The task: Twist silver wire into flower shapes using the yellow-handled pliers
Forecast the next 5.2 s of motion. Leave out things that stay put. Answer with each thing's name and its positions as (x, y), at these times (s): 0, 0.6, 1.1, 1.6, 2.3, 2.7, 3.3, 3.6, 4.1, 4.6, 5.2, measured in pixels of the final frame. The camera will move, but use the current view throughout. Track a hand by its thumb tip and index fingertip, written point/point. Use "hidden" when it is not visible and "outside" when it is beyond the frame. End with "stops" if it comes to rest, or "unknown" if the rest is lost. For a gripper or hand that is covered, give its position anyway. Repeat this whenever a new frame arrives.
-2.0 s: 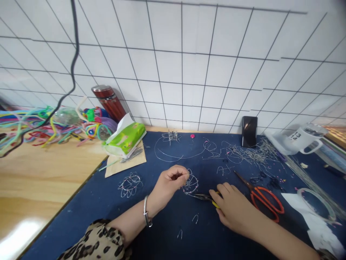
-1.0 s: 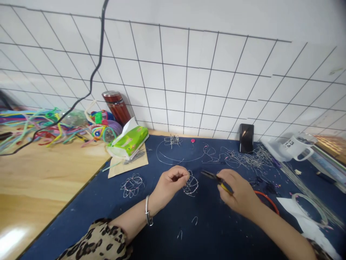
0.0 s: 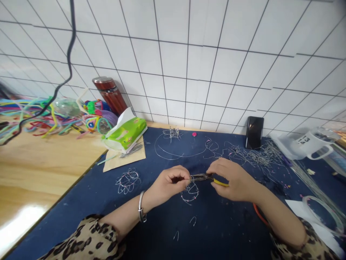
yellow-handled pliers: (208, 177) (207, 179) (207, 183) (205, 181) (203, 177) (200, 178) (200, 178) (199, 178) (201, 177) (204, 180) (203, 176)
silver wire flower: (190, 191) (189, 191) (187, 196) (187, 196) (187, 190) (187, 188) (187, 188) (187, 188) (185, 189) (185, 195) (184, 186)
right hand: (216, 183)/(208, 175) (215, 182)/(208, 179) (215, 186)/(207, 182) (214, 184)/(206, 179) (208, 182)/(202, 177) (202, 184)/(199, 178) (201, 184)/(199, 179) (200, 185)/(198, 180) (204, 185)/(201, 179) (210, 185)/(203, 180) (206, 183)/(202, 179)

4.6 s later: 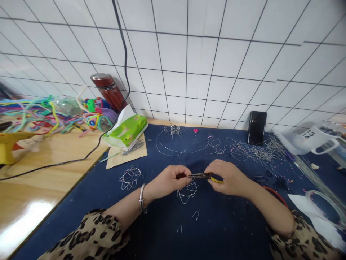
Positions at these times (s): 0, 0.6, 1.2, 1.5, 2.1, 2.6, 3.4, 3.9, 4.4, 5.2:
silver wire flower: (187, 191) (186, 182) (187, 181) (187, 185) (188, 191) stops
left hand: (191, 180)/(191, 182) (190, 171)/(190, 173) (190, 172)/(190, 174) (192, 174)/(191, 176) (191, 181)/(191, 183) (191, 181)/(191, 183) (191, 182)/(191, 184) (190, 181)/(191, 184) (191, 182)/(191, 184) (189, 180)/(190, 182)

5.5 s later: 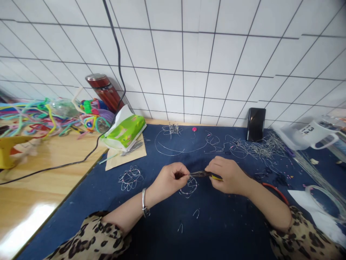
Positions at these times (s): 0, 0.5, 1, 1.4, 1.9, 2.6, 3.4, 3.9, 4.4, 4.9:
left hand: (187, 177)/(187, 179) (189, 178)/(188, 180) (189, 178)/(189, 179) (187, 178)/(189, 180) (189, 178)/(190, 180) (189, 179)/(190, 183) (188, 181)/(189, 184) (186, 176)/(187, 179) (186, 175)/(187, 178) (191, 177)/(192, 170)

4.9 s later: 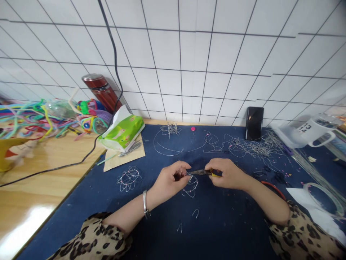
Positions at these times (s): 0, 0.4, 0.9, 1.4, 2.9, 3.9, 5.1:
silver wire flower: (189, 186) (190, 184) (185, 186) (184, 184) (184, 182) (185, 178) (184, 179)
left hand: (189, 177)/(190, 169) (188, 174)/(190, 176) (187, 171)/(187, 176) (186, 169)/(185, 175) (185, 167)/(186, 173) (182, 165)/(182, 166) (183, 165)/(187, 171)
right hand: (214, 176)/(207, 174) (214, 176)/(207, 175) (215, 178)/(207, 175) (212, 178)/(205, 174) (209, 178)/(202, 175) (205, 179)/(201, 177) (204, 180)/(201, 178)

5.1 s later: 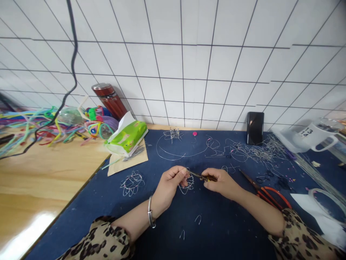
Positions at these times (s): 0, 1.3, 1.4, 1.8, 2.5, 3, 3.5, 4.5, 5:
left hand: (186, 169)/(189, 175) (188, 172)/(190, 173) (188, 173)/(190, 175) (185, 171)/(187, 174) (185, 171)/(187, 176) (185, 170)/(185, 178) (186, 170)/(188, 168) (185, 168)/(185, 172) (184, 167)/(185, 173)
right hand: (207, 185)/(203, 183) (207, 182)/(203, 181) (207, 182)/(203, 181) (212, 180)/(206, 176) (210, 178)/(205, 176) (210, 178)/(204, 175) (210, 179)/(204, 176) stops

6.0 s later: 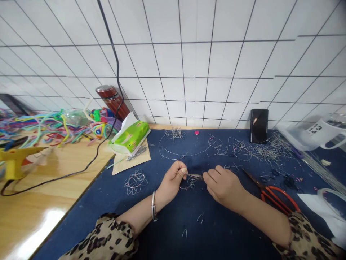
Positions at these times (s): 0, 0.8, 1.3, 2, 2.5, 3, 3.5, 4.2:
yellow-handled pliers: (201, 178) (204, 177) (204, 176) (205, 176) stops
silver wire flower: (188, 183) (190, 181) (189, 181) (190, 180) stops

